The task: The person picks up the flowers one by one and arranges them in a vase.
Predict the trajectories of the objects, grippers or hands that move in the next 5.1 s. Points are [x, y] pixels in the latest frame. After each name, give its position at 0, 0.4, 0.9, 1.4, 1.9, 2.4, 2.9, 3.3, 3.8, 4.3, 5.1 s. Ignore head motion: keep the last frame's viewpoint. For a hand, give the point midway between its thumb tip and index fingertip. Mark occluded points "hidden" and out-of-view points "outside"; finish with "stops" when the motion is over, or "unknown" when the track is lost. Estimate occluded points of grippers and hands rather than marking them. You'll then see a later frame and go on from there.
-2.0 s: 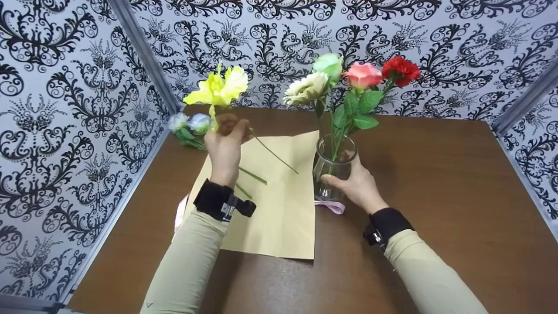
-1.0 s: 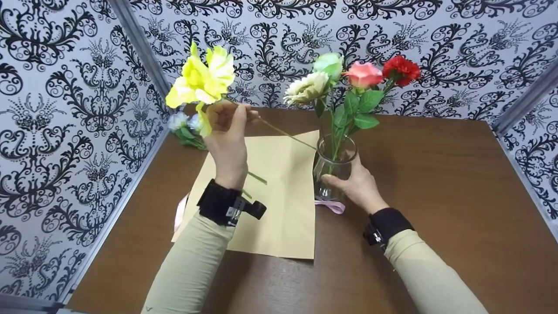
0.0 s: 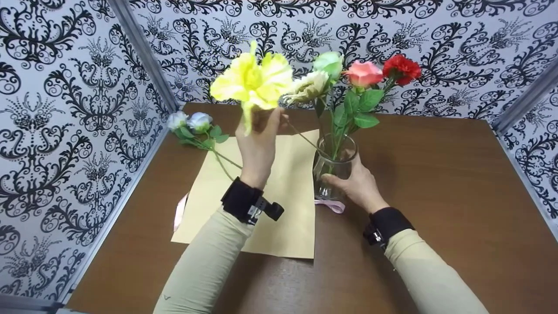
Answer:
large yellow flower: [255, 87] [286, 89] [299, 94] [306, 96] [312, 107] [316, 112] [316, 115] [317, 113] [323, 110] [328, 108] [319, 116]
left hand: [280, 112] [293, 122] [303, 130] [311, 129] [317, 137] [319, 142] [320, 145] [321, 143] [323, 140] [324, 139] [321, 144]

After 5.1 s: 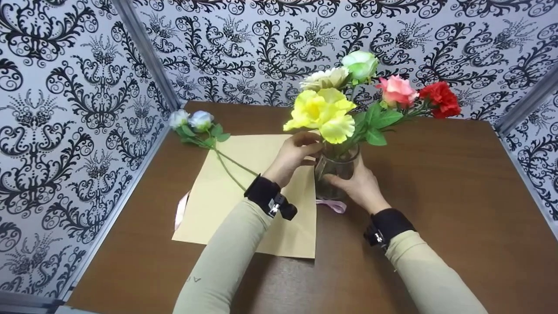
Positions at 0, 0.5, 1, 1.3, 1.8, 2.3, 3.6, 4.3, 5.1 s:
light blue rose: [213, 143] [213, 143] [213, 143] [213, 143] [213, 143] [213, 143] [214, 145] [224, 145] [239, 166]
left hand: [324, 144] [289, 140] [258, 147] [243, 152] [233, 162] [233, 175] [225, 171] [238, 166] [262, 191]

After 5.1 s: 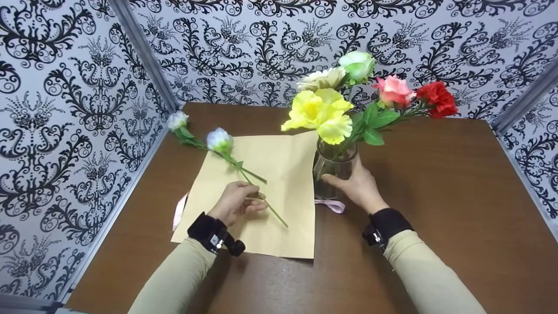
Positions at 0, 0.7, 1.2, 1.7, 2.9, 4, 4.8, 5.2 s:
light blue rose: [237, 167] [231, 172] [229, 172] [227, 172] [222, 159] [208, 134] [201, 123] [198, 118]
left hand: [260, 192] [248, 195] [235, 185] [233, 184] [232, 169] [226, 147] [226, 136] [224, 132]

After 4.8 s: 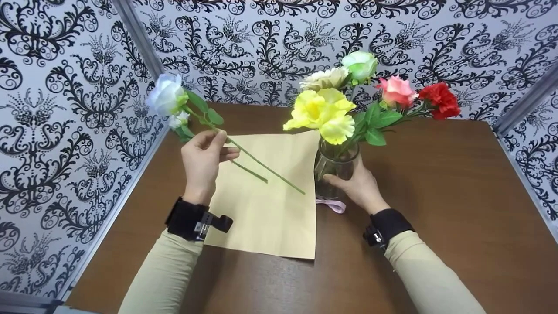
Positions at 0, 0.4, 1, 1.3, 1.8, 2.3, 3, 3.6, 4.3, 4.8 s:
light blue rose: [203, 122] [200, 117] [197, 112] [198, 109] [210, 104] [229, 101] [260, 107] [276, 111] [284, 114] [290, 114]
left hand: [228, 135] [227, 131] [227, 124] [230, 121] [240, 115] [260, 116] [287, 124] [301, 131] [309, 135] [313, 137]

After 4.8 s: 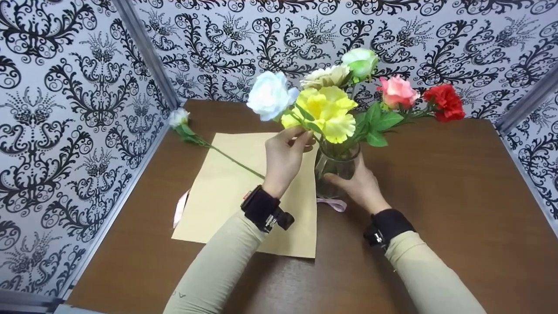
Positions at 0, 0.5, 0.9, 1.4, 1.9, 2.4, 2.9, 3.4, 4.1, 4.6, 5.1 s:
light blue rose: [290, 113] [294, 112] [291, 115] [296, 105] [304, 96] [294, 107] [289, 112] stops
left hand: [314, 135] [314, 141] [315, 133] [319, 131] [323, 133] [320, 145] [307, 160] [265, 163] [246, 173] [244, 177] [223, 173]

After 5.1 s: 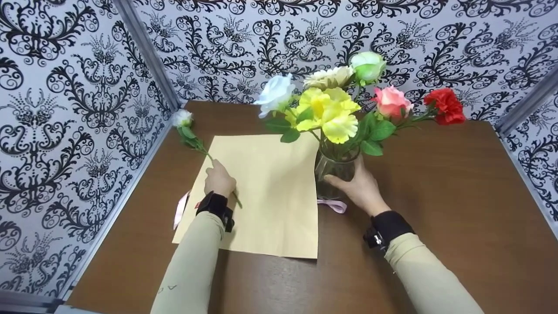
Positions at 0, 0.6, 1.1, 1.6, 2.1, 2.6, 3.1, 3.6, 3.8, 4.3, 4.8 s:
long-stemmed white rose: [201, 146] [209, 146] [209, 140] [190, 122] [196, 115] [206, 113] [219, 110] [224, 109] [236, 103] [264, 85] [256, 97]
left hand: [224, 174] [224, 181] [230, 172] [241, 160] [269, 154] [293, 144] [309, 136] [312, 132] [314, 135] [322, 142] [321, 142]

